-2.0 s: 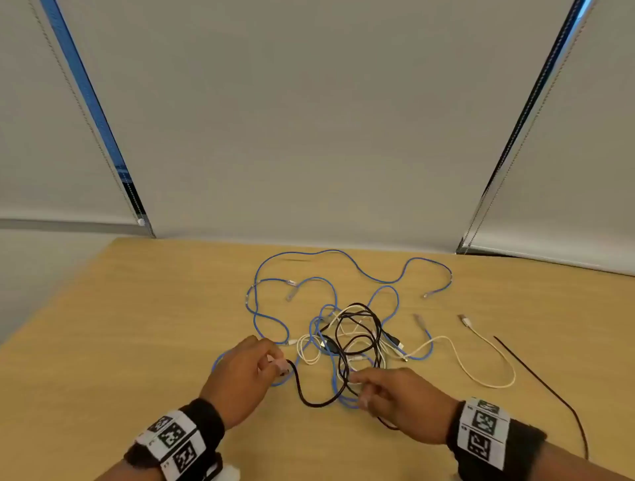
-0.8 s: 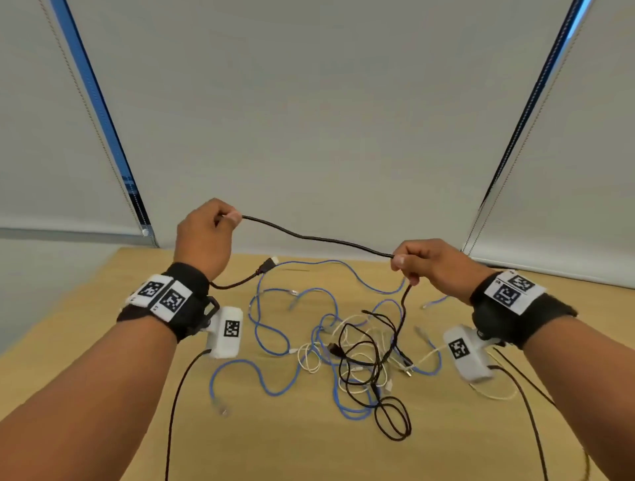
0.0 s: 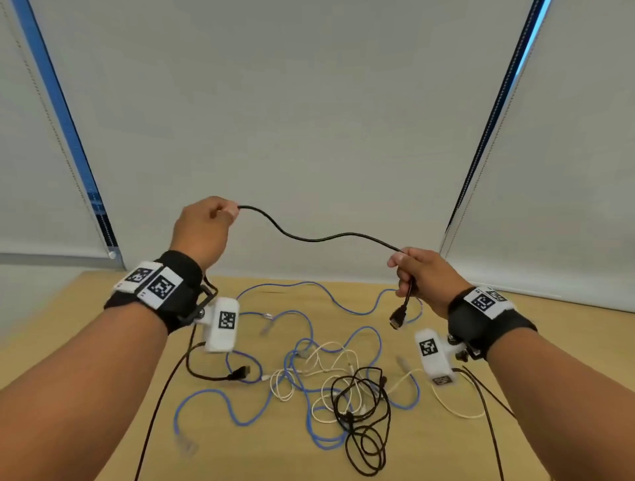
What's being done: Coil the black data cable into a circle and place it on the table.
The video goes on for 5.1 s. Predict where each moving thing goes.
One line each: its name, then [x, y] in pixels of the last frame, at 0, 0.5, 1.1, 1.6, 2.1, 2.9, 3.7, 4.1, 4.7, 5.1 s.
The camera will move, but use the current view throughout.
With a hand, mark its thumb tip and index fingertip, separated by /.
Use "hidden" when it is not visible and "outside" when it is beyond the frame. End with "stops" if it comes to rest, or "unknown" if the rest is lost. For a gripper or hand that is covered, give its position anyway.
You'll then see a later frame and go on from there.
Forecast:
thick black data cable: [293, 236] [355, 276] [337, 325] [319, 398] [361, 346] [315, 300] [334, 288] [323, 279] [279, 259] [327, 285]
left hand: [232, 210]/[241, 210] [360, 301]/[349, 284] [287, 214]/[301, 223] [292, 251]/[302, 258] [307, 269]/[315, 296] [249, 233]/[260, 249] [303, 264]/[315, 287] [292, 260]/[297, 281] [267, 231]/[274, 242] [306, 268]/[316, 294]
right hand: [398, 257]/[390, 269] [355, 244]/[348, 241] [340, 266]/[321, 277] [301, 329]/[288, 322] [323, 266]/[324, 273] [318, 330]/[313, 328] [334, 261]/[324, 277] [326, 257]/[324, 268] [303, 333]/[292, 321] [340, 256]/[329, 266]

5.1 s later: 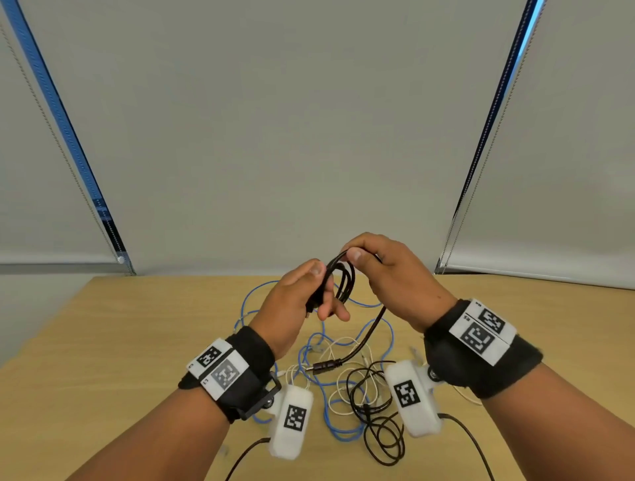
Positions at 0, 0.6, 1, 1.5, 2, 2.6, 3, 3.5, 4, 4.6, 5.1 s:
thick black data cable: [339, 280] [334, 278] [337, 276] [334, 284] [328, 280] [327, 291] [329, 292] [328, 289] [304, 274] [317, 281] [326, 299]
left hand: [317, 263]/[329, 289] [311, 254]/[329, 274] [313, 257]/[329, 273] [315, 274]/[316, 286] [312, 275]/[319, 288] [310, 284]/[319, 293] [314, 281]/[322, 287] [315, 274]/[322, 283] [284, 270]/[294, 282] [297, 278]/[306, 287] [316, 286]/[327, 297]
right hand: [351, 249]/[340, 260] [353, 240]/[349, 265] [356, 239]/[348, 263] [351, 270]/[343, 269] [340, 282]/[330, 284] [338, 290]/[341, 299] [342, 292]/[340, 303] [342, 293]/[345, 305] [340, 325]/[342, 335] [361, 298]/[350, 293] [326, 295]/[331, 294]

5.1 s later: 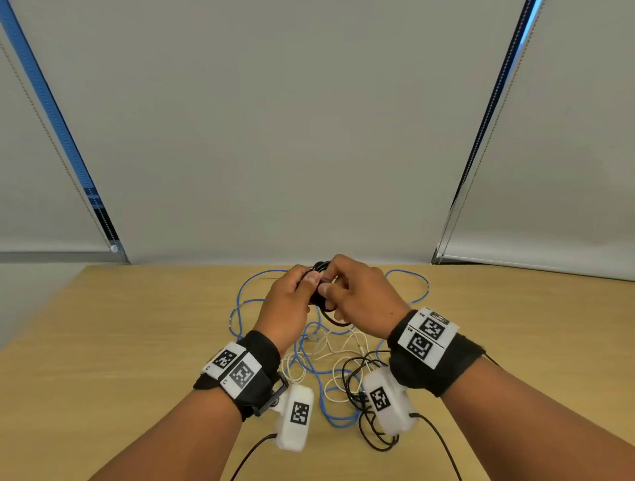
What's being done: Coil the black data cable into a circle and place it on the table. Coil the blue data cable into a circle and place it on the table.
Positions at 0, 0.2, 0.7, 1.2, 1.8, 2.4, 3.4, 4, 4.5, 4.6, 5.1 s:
thick black data cable: [321, 288] [326, 301] [311, 312] [324, 315] [323, 306] [330, 309] [219, 362] hidden hidden hidden [150, 385]
blue data cable: [302, 346] [302, 346] [302, 346] [302, 346] [302, 346] [302, 346] [302, 346] [215, 369] [283, 296] [294, 298] [357, 302]
left hand: [312, 275]/[323, 286] [307, 285]/[318, 300] [306, 289]/[306, 307] [320, 297]/[323, 308] [314, 288]/[321, 294] [313, 290]/[322, 303] [211, 351]/[217, 354] [199, 345]/[196, 332] [251, 253]/[257, 267] [235, 223]/[244, 233] [317, 266]/[322, 240]
right hand: [322, 284]/[327, 284] [345, 248]/[343, 251] [343, 275]/[332, 257] [332, 272]/[331, 275] [326, 294]/[330, 289] [340, 289]/[336, 298] [251, 349]/[245, 353] [267, 364]/[267, 370] [301, 270]/[302, 276] [307, 294]/[315, 300] [344, 268]/[342, 277]

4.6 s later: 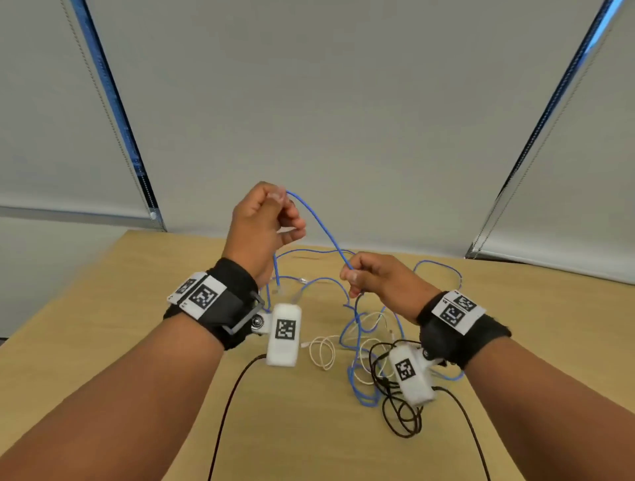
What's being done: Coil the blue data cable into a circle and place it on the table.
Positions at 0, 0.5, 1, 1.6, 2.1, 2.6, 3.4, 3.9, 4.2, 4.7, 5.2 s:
blue data cable: [351, 273] [408, 284] [388, 272] [393, 228] [409, 231] [432, 233] [420, 265] [399, 319] [415, 301] [402, 299] [367, 286]
left hand: [280, 196]/[289, 207] [359, 247]/[366, 221] [301, 162]/[307, 167] [348, 178]/[352, 178] [381, 265]/[389, 269] [334, 265]/[344, 282] [313, 269]/[316, 283] [343, 249]/[354, 260] [365, 262]/[377, 281] [359, 246]/[368, 269] [320, 218]/[326, 232]
right hand: [344, 274]/[351, 281] [385, 252]/[382, 261] [386, 293]/[387, 305] [389, 259]/[388, 269] [415, 211]/[409, 212] [386, 244]/[372, 253] [421, 265]/[421, 276] [364, 277]/[365, 298] [395, 240]/[390, 259] [378, 235]/[373, 255] [358, 308]/[347, 308]

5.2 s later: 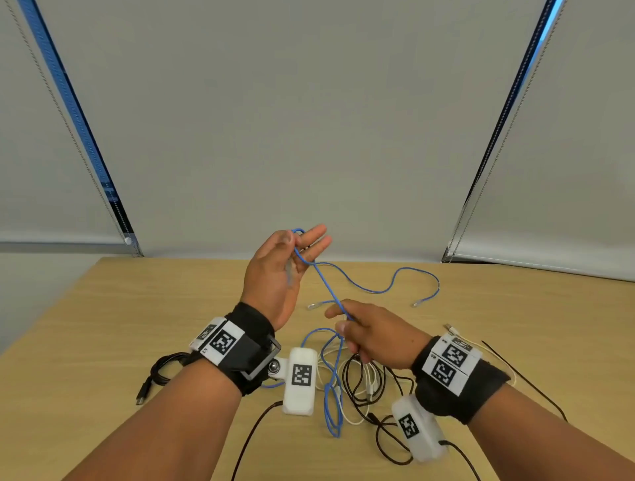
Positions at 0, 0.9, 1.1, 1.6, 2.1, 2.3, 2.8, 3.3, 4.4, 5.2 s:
blue data cable: [335, 300] [346, 301] [337, 283] [307, 285] [341, 273] [344, 270] [346, 270] [305, 261] [307, 229] [357, 280]
left hand: [293, 235]/[300, 249] [324, 263]/[328, 289] [313, 256]/[319, 282] [290, 237]/[297, 251] [321, 249]/[336, 272] [323, 248]/[337, 270] [321, 246]/[331, 269] [294, 224]/[302, 240] [280, 206]/[294, 225] [352, 251]/[360, 280]
right hand: [336, 321]/[326, 321] [335, 258]/[334, 268] [344, 262]/[344, 272] [332, 327]/[322, 325] [349, 245]/[344, 257] [346, 243]/[343, 256] [358, 260]/[358, 267] [322, 287]/[321, 297] [351, 264]/[351, 280] [372, 253]/[367, 253]

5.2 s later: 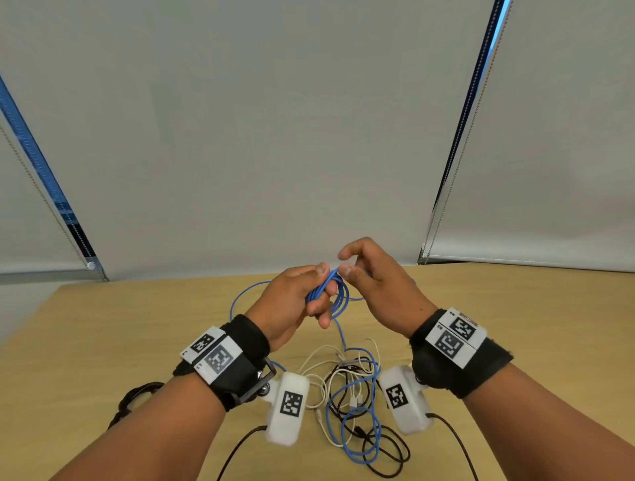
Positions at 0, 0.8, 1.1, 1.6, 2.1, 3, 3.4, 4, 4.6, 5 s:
blue data cable: [330, 293] [271, 266] [292, 264] [314, 287] [307, 281] [279, 267] [309, 282] [306, 289] [306, 315] [307, 311]
left hand: [323, 263]/[333, 293] [255, 254]/[266, 264] [272, 254]/[282, 264] [295, 272]/[307, 286] [288, 272]/[303, 280] [261, 267]/[269, 270] [290, 280]/[302, 286] [290, 281]/[303, 289] [292, 301]/[300, 314] [295, 291]/[305, 306]
right hand: [343, 264]/[338, 264] [341, 300]/[329, 305] [329, 319]/[329, 325] [344, 263]/[336, 269] [307, 285]/[319, 299] [340, 328]/[342, 324] [349, 295]/[346, 289] [314, 291]/[316, 276] [338, 260]/[337, 263] [322, 299]/[325, 302]

